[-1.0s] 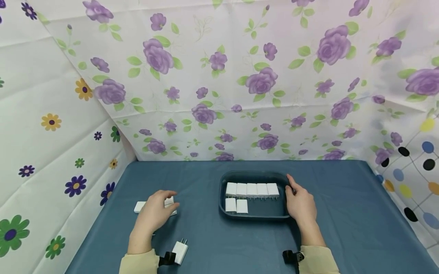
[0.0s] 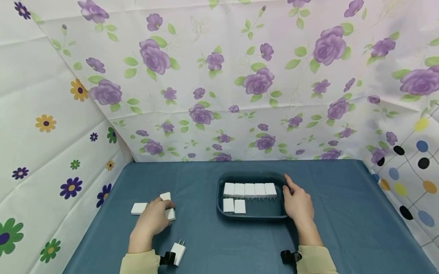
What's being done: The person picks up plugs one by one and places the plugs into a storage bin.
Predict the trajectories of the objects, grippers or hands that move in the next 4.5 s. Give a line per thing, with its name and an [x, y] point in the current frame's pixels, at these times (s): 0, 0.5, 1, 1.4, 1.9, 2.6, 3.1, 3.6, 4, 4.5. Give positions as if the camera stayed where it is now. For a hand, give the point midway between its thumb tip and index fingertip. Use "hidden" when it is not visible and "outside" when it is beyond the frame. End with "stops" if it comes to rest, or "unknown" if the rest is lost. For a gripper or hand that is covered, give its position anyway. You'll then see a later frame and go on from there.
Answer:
white USB charger plug: [170, 215] [170, 216] [171, 215] [171, 216] [172, 217] [172, 213] [175, 204] [183, 194] [202, 198] [236, 198]
left hand: [171, 213] [169, 212] [169, 213] [172, 214] [173, 215] [174, 211] [179, 201] [186, 191] [205, 192] [237, 194]

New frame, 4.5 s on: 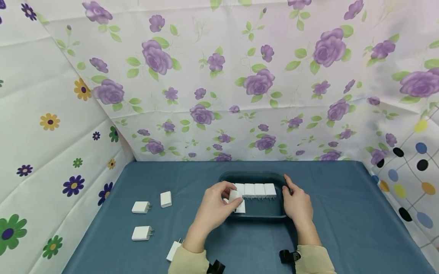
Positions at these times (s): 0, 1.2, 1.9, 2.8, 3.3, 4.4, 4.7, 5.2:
white USB charger plug: [235, 197] [253, 203] [251, 204] stops
left hand: [237, 193] [255, 202] [251, 202] [250, 197] [251, 192] [169, 183] [164, 192] [165, 195]

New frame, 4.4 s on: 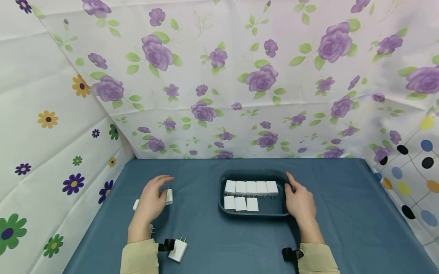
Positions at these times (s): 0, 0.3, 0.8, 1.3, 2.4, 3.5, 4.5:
white USB charger plug: [168, 197] [167, 197] [167, 199] [170, 199] [173, 202] [172, 202] [189, 186]
left hand: [171, 181] [165, 190] [166, 194] [169, 197] [176, 201] [175, 201] [190, 184]

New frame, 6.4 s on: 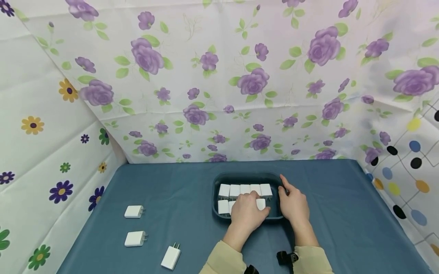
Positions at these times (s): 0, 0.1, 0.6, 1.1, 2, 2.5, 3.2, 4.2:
left hand: [260, 201] [260, 202] [260, 202] [259, 202] [266, 207] [267, 206] [264, 204] [194, 187]

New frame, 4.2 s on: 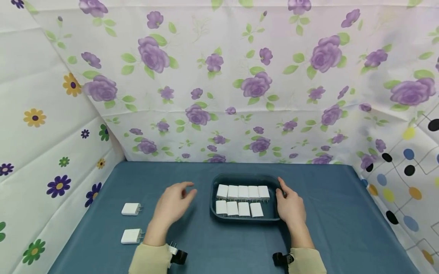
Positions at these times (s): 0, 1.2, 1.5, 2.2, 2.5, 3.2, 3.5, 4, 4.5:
white USB charger plug: [131, 209] [135, 206] [135, 207] [134, 203] [135, 204] [136, 203] [136, 202] [138, 195] [149, 188]
left hand: [194, 187] [138, 201] [138, 203] [135, 196] [137, 200] [137, 201] [137, 199] [140, 192] [152, 184]

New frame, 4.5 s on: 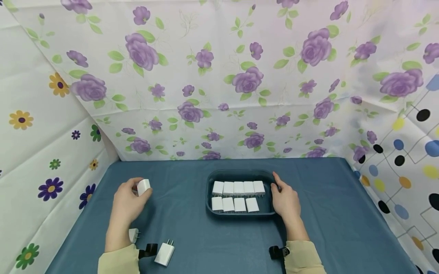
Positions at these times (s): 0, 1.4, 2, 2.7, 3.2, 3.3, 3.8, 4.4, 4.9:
white USB charger plug: [143, 187] [259, 194] [262, 201] [264, 203] stops
left hand: [146, 183] [259, 189] [264, 198] [266, 198] [265, 197] [264, 196] [257, 188] [153, 185] [138, 218]

